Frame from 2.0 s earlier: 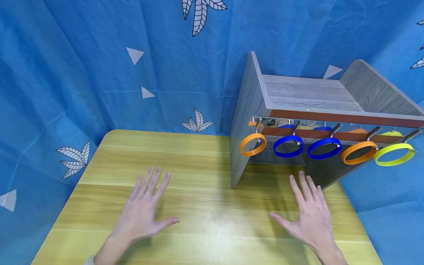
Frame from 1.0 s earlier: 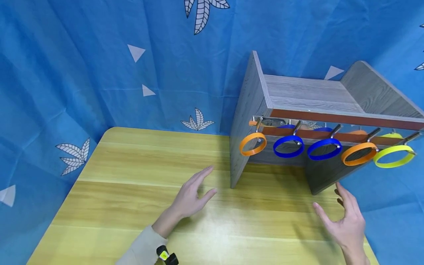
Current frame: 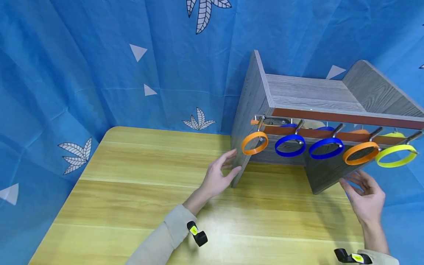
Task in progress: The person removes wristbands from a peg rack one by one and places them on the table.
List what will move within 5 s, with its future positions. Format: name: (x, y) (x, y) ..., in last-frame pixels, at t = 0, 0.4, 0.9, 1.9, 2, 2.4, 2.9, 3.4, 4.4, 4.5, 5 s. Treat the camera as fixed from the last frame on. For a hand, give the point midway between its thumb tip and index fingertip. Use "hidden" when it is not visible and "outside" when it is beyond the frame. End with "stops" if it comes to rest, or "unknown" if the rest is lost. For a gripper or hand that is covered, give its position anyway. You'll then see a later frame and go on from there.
gray wooden rack with hooks: (314, 118) (314, 118) (314, 118) (304, 118) (303, 117) (296, 117) (286, 118) (269, 117) (242, 115) (238, 114) (226, 113)
yellow wristband: (396, 156) (396, 156) (396, 156) (386, 156) (384, 156) (378, 156) (367, 158) (348, 156) (316, 150) (313, 150) (298, 149)
orange wristband: (362, 154) (362, 154) (362, 154) (351, 154) (349, 154) (342, 154) (331, 155) (313, 154) (281, 149) (277, 149) (263, 147)
blue wristband: (326, 149) (326, 149) (326, 149) (315, 148) (313, 148) (307, 149) (294, 150) (277, 149) (245, 145) (241, 145) (226, 143)
left hand: (240, 158) (243, 158) (245, 159) (238, 160) (237, 160) (231, 161) (222, 162) (208, 164) (182, 163) (180, 162) (169, 160)
right hand: (347, 173) (346, 172) (348, 169) (340, 170) (339, 170) (334, 171) (326, 173) (312, 172) (287, 168) (285, 167) (274, 166)

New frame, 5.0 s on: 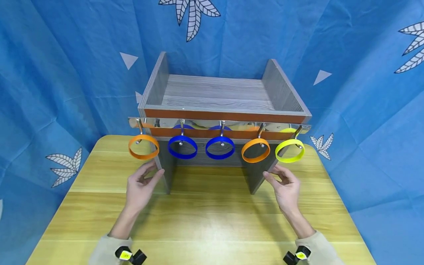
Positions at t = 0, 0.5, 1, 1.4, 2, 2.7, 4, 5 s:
gray wooden rack with hooks: (219, 118) (210, 116) stops
yellow wristband: (290, 151) (280, 150) (280, 149) (280, 149) (280, 149) (280, 149) (281, 150) (284, 151)
orange wristband: (256, 150) (246, 149) stops
blue wristband: (220, 148) (210, 146) stops
right hand: (268, 169) (260, 168) (260, 167) (265, 168) (282, 164) (290, 154) (291, 151) (298, 150)

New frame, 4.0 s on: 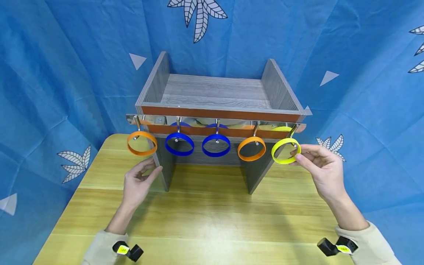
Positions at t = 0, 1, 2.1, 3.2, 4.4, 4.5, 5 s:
yellow wristband: (286, 151) (290, 152) (296, 172) (276, 196) (271, 207) stops
right hand: (297, 152) (304, 151) (308, 171) (286, 194) (278, 203) stops

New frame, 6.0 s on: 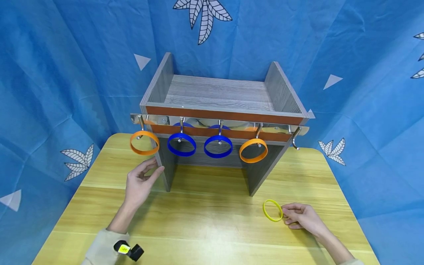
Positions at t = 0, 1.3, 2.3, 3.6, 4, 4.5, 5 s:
right hand: (282, 208) (279, 183) (271, 165) (263, 156) (265, 156) (267, 156) (270, 160)

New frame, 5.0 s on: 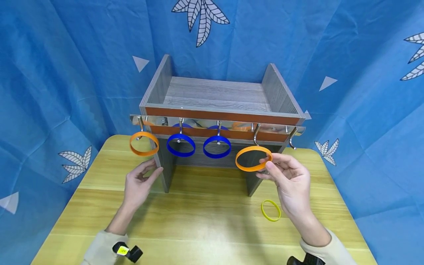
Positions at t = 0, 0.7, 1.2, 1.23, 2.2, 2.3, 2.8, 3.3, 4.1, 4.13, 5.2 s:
orange wristband: (254, 158) (260, 172) (263, 180) (263, 180) (262, 194) (261, 194) (257, 200) (253, 204) (247, 208) stops
right hand: (267, 160) (273, 172) (275, 179) (275, 180) (272, 193) (271, 194) (265, 199) (261, 203) (254, 206) stops

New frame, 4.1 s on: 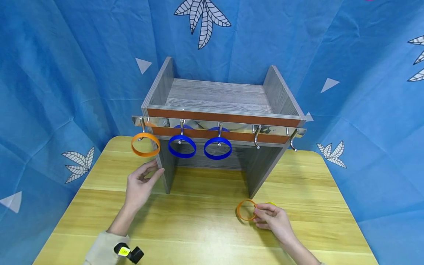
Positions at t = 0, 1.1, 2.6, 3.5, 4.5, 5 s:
right hand: (255, 208) (257, 207) (258, 197) (257, 178) (241, 157) (233, 155)

